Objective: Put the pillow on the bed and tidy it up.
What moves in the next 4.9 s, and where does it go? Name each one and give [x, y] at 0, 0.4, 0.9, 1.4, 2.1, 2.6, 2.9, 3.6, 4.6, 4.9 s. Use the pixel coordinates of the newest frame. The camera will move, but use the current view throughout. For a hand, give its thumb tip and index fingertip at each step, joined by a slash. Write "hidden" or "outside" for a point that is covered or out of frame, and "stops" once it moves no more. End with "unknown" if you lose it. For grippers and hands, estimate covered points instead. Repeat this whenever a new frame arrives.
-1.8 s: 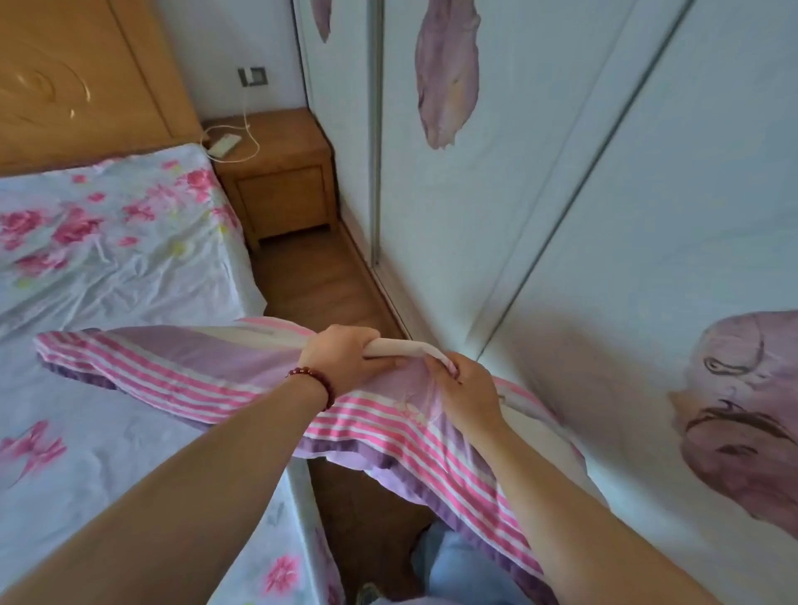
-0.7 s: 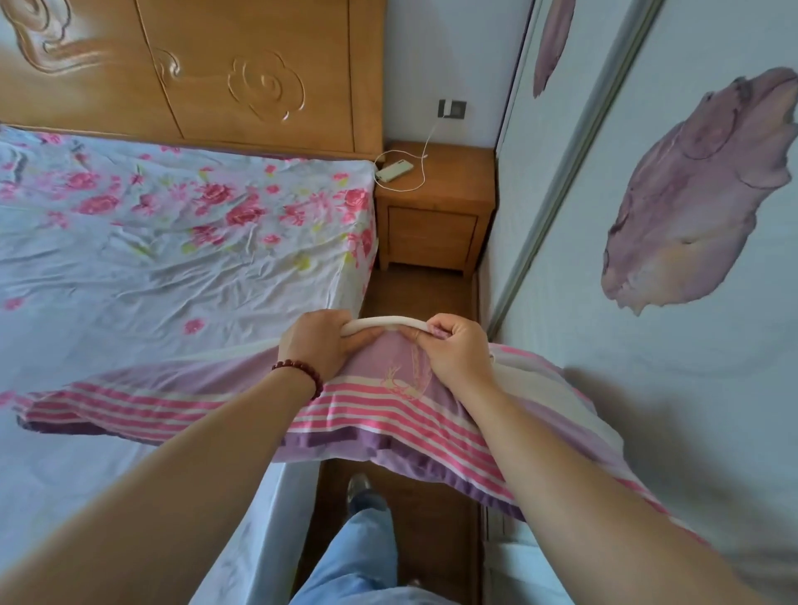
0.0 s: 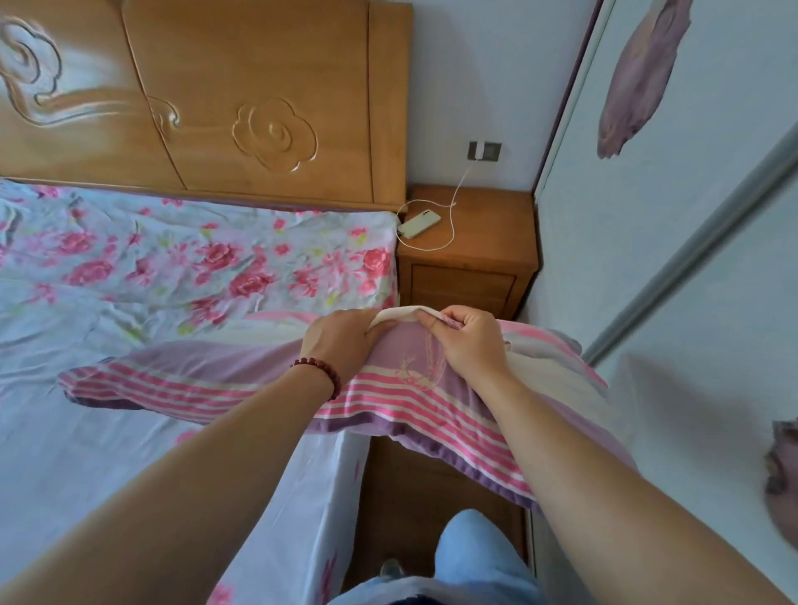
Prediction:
pink and purple striped pillow: [399, 359] [407, 264] [379, 197] [327, 162] [286, 125] [279, 113] [273, 119] [246, 176] [254, 224] [253, 230]
left hand: [390, 313]/[377, 327] [384, 233]/[381, 241] [359, 178]/[356, 187] [308, 152]/[306, 157] [262, 111]/[263, 119] [257, 104]/[257, 111] [255, 106]/[254, 119] [238, 163]/[233, 174] [248, 206]/[247, 211] [237, 219]/[232, 213]
right hand: [419, 309]/[431, 334] [420, 222]/[437, 249] [386, 161]/[406, 185] [328, 134]/[352, 144] [282, 96]/[303, 111] [278, 90]/[298, 96] [271, 96]/[291, 103] [250, 163]/[265, 167] [257, 206]/[259, 206] [260, 214]/[261, 205]

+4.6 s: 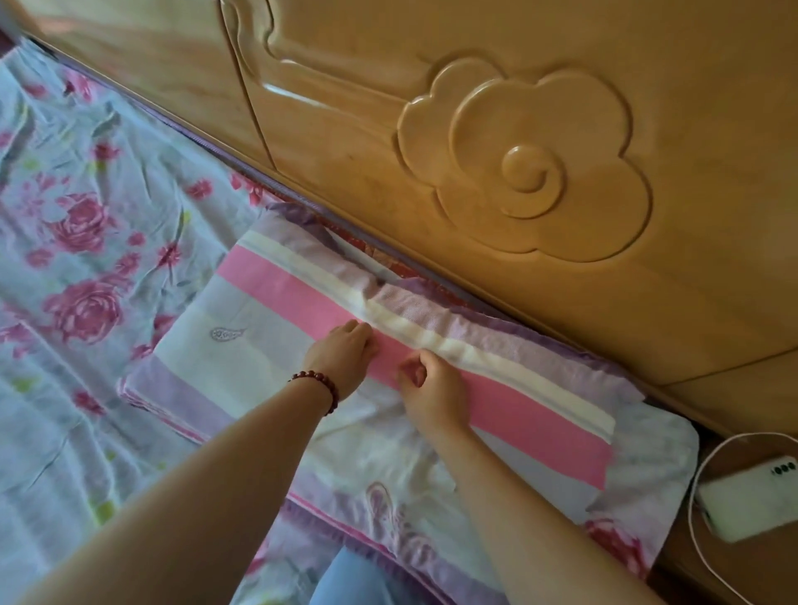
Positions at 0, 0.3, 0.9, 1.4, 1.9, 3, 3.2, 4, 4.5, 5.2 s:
pink and purple striped pillow: [374, 418] [368, 410] [357, 398] [350, 371] [269, 290] [294, 308] [296, 304] [269, 299] [274, 296] [282, 305]
left hand: [373, 339]/[369, 346] [342, 350]/[337, 317] [344, 327]/[342, 333] [303, 286]/[304, 296] [203, 204]/[216, 211] [271, 261]/[288, 263] [275, 255]/[274, 259] [238, 257]/[250, 237] [251, 259]/[254, 229] [272, 270]/[255, 238]
right hand: [395, 368]/[400, 367] [394, 373]/[404, 340] [365, 391]/[415, 334] [389, 363]/[385, 358] [292, 262]/[289, 265] [323, 301]/[332, 288] [327, 293]/[328, 293] [300, 273]/[299, 270] [292, 286]/[297, 249] [313, 300]/[307, 308]

